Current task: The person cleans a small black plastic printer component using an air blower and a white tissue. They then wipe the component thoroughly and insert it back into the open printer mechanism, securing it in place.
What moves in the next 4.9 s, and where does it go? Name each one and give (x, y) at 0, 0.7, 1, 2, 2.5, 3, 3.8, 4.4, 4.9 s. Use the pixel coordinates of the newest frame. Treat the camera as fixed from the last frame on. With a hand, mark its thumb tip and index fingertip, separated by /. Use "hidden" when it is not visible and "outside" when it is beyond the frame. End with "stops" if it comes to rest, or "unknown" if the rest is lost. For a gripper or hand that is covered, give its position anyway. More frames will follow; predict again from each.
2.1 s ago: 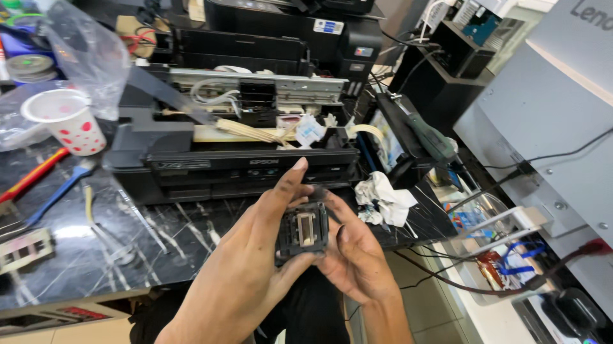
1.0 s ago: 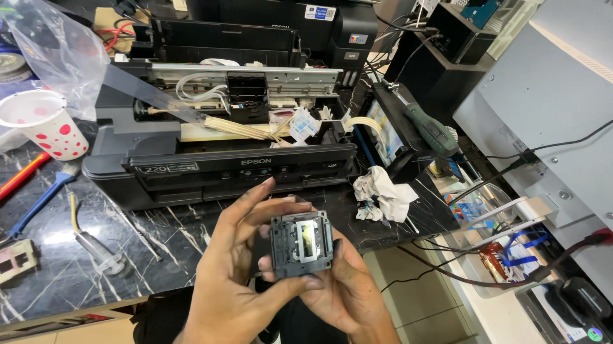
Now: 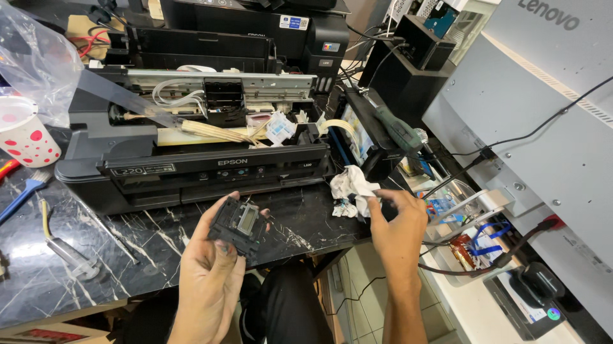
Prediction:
black plastic print head: (238, 225) (228, 238) (203, 278) (201, 301) (193, 276) (205, 292) (216, 281) stops
crumpled white tissue: (354, 188) (336, 259) (279, 250) (248, 276) (257, 250) (239, 288) (239, 295) (247, 299) (249, 300)
left hand: (225, 240)/(235, 197) (214, 254)/(223, 206) (150, 299)/(215, 234) (156, 324)/(212, 254) (147, 271)/(209, 231) (158, 283)/(220, 244) (172, 254)/(235, 239) (178, 252)/(237, 242) (185, 254)/(232, 245)
right hand: (373, 199)/(374, 195) (335, 215)/(356, 208) (318, 216)/(291, 221) (252, 273)/(268, 267) (256, 251)/(258, 229) (246, 287)/(254, 276) (239, 273)/(240, 265) (233, 279)/(240, 273) (233, 284)/(242, 277)

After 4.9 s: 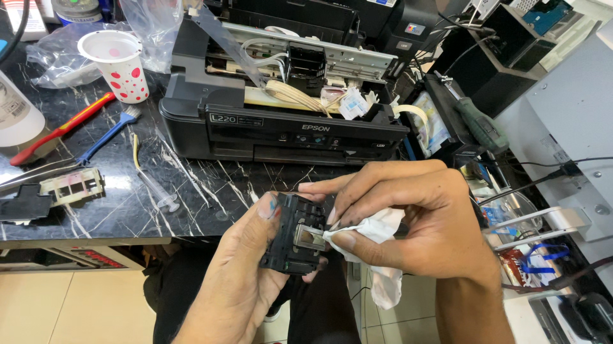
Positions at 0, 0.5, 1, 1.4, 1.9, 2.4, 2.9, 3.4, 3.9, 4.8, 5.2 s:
black plastic print head: (297, 235) (296, 233) (296, 229) (293, 226) (294, 228) (295, 226) (295, 227) (294, 225) (286, 223) (299, 219) (299, 218)
crumpled white tissue: (375, 247) (375, 247) (372, 240) (366, 240) (366, 241) (365, 240) (368, 238) (364, 239) (372, 233) (362, 279) (351, 284)
left hand: (271, 201)/(310, 203) (269, 196)/(316, 203) (271, 193)/(313, 202) (270, 191)/(315, 198) (271, 193)/(316, 195) (271, 191)/(315, 197) (273, 189)/(320, 196) (272, 186)/(323, 188) (256, 186)/(310, 195) (284, 244)/(311, 172) (288, 253)/(302, 171)
right hand: (331, 235)/(341, 230) (332, 232)/(342, 227) (325, 226)/(332, 218) (320, 227)/(327, 220) (319, 227)/(328, 221) (319, 226)/(325, 217) (323, 221)/(334, 214) (319, 225)/(326, 218) (337, 205)/(340, 202) (340, 242)/(351, 235) (330, 245)/(342, 241)

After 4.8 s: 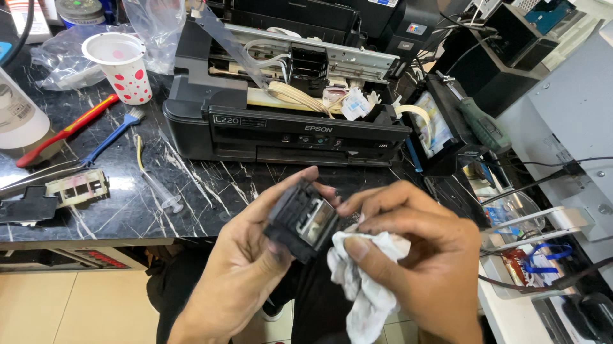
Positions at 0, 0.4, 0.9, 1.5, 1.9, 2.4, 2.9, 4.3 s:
crumpled white tissue: (365, 280) (354, 285) (358, 272) (359, 271) (358, 271) (360, 272) (373, 282) (370, 295)
left hand: (287, 246)/(313, 173) (291, 254)/(304, 172) (308, 249)/(307, 168) (307, 249)/(309, 171) (309, 249)/(308, 170) (310, 252)/(307, 172) (293, 249)/(313, 169) (282, 268)/(310, 166)
right hand: (342, 243)/(354, 236) (332, 247)/(345, 242) (338, 235)/(349, 232) (339, 235)/(352, 228) (336, 235)/(350, 228) (339, 236)/(352, 228) (357, 242)/(367, 239) (353, 258)/(368, 247)

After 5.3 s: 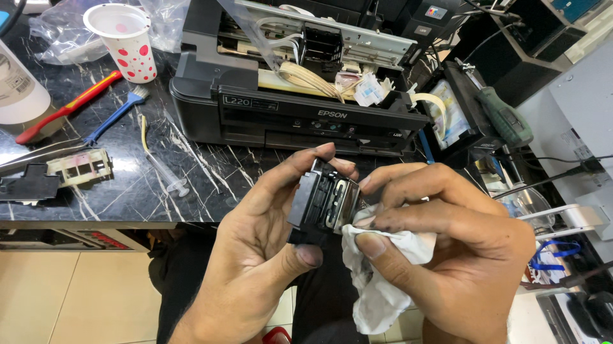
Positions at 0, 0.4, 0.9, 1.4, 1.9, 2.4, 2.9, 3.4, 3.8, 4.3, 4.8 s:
black plastic print head: (322, 203) (324, 203) (325, 204) (319, 200) (315, 191) (312, 192) (313, 192) (311, 192) (308, 190) (312, 193) (313, 194)
crumpled white tissue: (382, 274) (385, 273) (391, 273) (388, 256) (380, 241) (375, 242) (377, 240) (375, 243) (379, 244) (369, 247) (372, 245)
left hand: (321, 249)/(322, 150) (322, 253)/(323, 152) (321, 251)/(324, 153) (308, 243)/(317, 148) (309, 227)/(306, 143) (307, 228)/(303, 145) (309, 227)/(305, 145) (304, 227)/(303, 144) (295, 219)/(305, 143) (292, 219)/(317, 142) (292, 218)/(311, 147)
right hand: (356, 232)/(371, 225) (356, 229)/(372, 221) (371, 233)/(386, 224) (356, 220)/(380, 209) (353, 214)/(364, 194) (352, 213)/(359, 201) (352, 214)/(358, 198) (348, 219)/(358, 203) (350, 217)/(360, 198) (342, 218)/(353, 203) (340, 218)/(352, 201)

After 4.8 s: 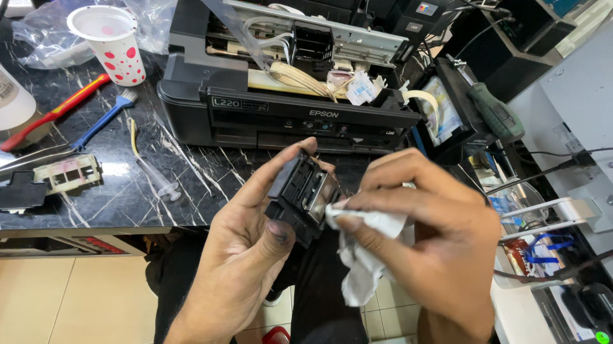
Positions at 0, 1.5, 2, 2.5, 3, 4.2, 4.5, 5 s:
black plastic print head: (303, 197) (298, 218) (298, 215) (298, 208) (298, 209) (220, 189) (166, 189) (125, 183)
crumpled white tissue: (364, 247) (381, 218) (373, 210) (362, 202) (361, 200) (308, 164) (247, 172) (247, 170)
left hand: (281, 223)/(301, 148) (270, 182)/(335, 193) (277, 180)/(326, 206) (282, 173)/(323, 200) (282, 176)/(320, 203) (180, 166)/(231, 156) (119, 170)/(169, 150) (76, 167)/(111, 150)
right hand: (332, 220)/(343, 202) (366, 207)/(390, 167) (346, 213)/(359, 194) (336, 209)/(370, 181) (331, 207)/(363, 180) (318, 166)/(336, 139) (257, 182)/(249, 174) (252, 172)/(256, 155)

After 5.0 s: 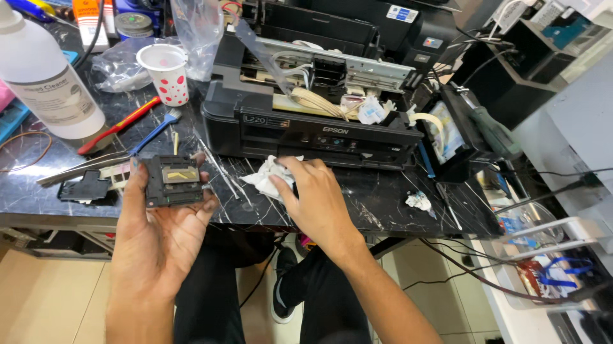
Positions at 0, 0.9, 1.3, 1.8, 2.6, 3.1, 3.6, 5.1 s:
black plastic print head: (172, 181) (316, 245) (376, 128) (374, 13) (369, 60) (365, 75) (374, 67) (366, 60)
left hand: (140, 164)/(165, 153) (287, 229)/(328, 214) (420, 143)/(383, 80) (386, 34)/outside (364, 83)/(364, 14) (371, 92)/(358, 33) (377, 43)/(346, 20) (352, 42)/(331, 18)
right hand: (273, 179)/(277, 165) (369, 238)/(364, 203) (442, 153)/(426, 120) (409, 56)/(414, 43) (375, 79)/(365, 53) (374, 97)/(368, 67) (382, 77)/(387, 56) (372, 66)/(387, 46)

